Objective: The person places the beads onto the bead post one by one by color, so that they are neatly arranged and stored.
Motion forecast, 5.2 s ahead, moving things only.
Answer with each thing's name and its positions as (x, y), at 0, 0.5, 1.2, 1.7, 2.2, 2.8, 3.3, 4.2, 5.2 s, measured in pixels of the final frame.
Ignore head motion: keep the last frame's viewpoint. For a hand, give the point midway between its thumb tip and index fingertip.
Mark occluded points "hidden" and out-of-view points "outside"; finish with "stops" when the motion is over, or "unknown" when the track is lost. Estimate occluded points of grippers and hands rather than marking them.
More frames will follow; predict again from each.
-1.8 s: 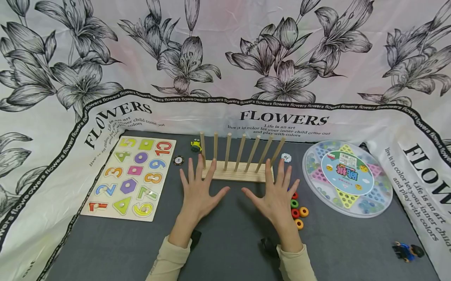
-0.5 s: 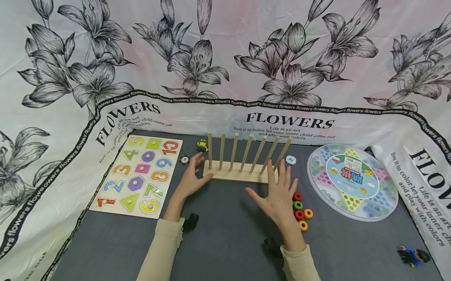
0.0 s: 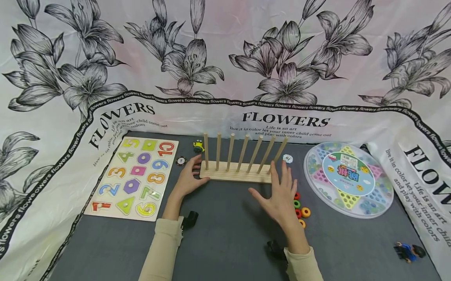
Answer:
blue ring bead: hidden (286, 191) (286, 191) (286, 191) (286, 191) (286, 192) (283, 183) (259, 153) (210, 134)
right hand: (264, 176) (281, 172) (291, 186) (289, 189) (288, 186) (287, 190) (286, 181) (264, 153) (213, 134)

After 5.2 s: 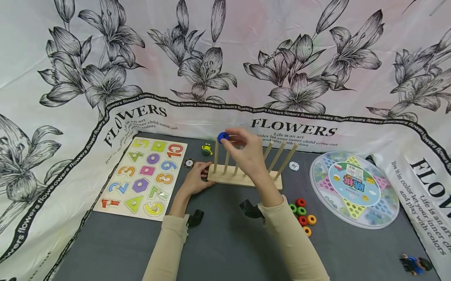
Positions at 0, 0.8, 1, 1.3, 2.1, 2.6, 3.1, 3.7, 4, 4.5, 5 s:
blue ring bead: (223, 137) (217, 134) (216, 136) (215, 140) (215, 163) (215, 170) stops
blue ring bead: (283, 200) (283, 200) (283, 200) (283, 200) (283, 200) (283, 200) (283, 200) (283, 200) (283, 200) (280, 192) (273, 180)
right hand: (227, 136) (219, 133) (218, 135) (220, 141) (222, 167) (222, 175) (252, 177) (282, 193) (284, 198) (282, 191) (275, 179)

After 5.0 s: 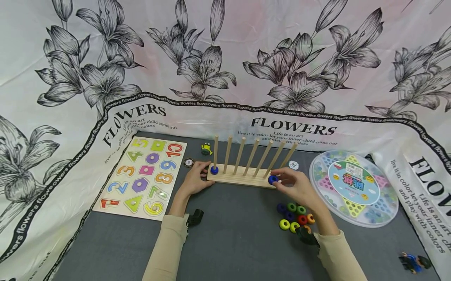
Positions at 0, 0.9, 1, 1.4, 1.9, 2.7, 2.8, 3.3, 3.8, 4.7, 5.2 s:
blue ring bead: (273, 180) (233, 144) (229, 141) (222, 134) (217, 133) (214, 150) (215, 153) (214, 164) stops
right hand: (275, 178) (238, 144) (235, 141) (226, 134) (219, 132) (218, 150) (218, 153) (219, 166) (222, 170) (281, 185) (302, 197)

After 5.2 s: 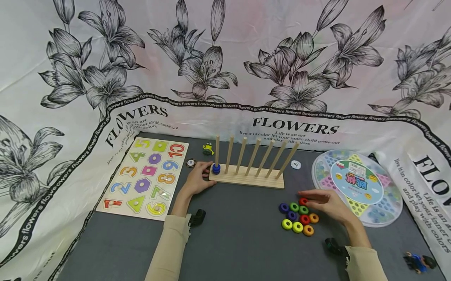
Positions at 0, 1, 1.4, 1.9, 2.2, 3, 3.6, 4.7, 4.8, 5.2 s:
red ring bead: (304, 201) (296, 187) (279, 172) (251, 138) (236, 131) (232, 137) (229, 149) (226, 169) stops
right hand: (305, 197) (299, 185) (284, 170) (257, 138) (241, 131) (235, 134) (237, 142) (232, 163) stops

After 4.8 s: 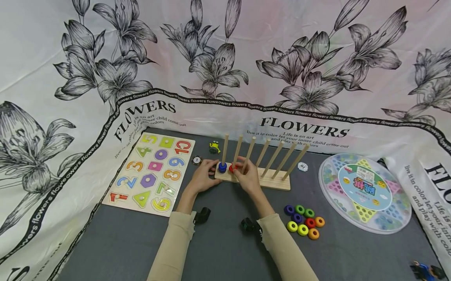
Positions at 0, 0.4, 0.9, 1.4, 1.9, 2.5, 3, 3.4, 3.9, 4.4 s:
red ring bead: (310, 223) (310, 223) (310, 223) (310, 223) (310, 223) (310, 222) (301, 205) (278, 180) (254, 152) (243, 136)
right hand: (239, 163) (241, 162) (271, 168) (313, 198) (316, 217) (310, 223) (302, 202) (279, 181) (257, 154) (246, 136)

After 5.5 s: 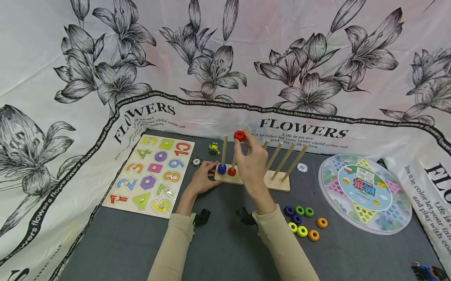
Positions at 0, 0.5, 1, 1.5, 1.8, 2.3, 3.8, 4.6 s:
red ring bead: (240, 136) (237, 146) (234, 161) (232, 169) stops
orange ring bead: (322, 223) (322, 223) (322, 223) (322, 223) (322, 223) (322, 223) (319, 211) (282, 166)
right hand: (243, 135) (242, 148) (240, 165) (238, 172) (238, 174) (261, 178) (318, 209) (282, 165)

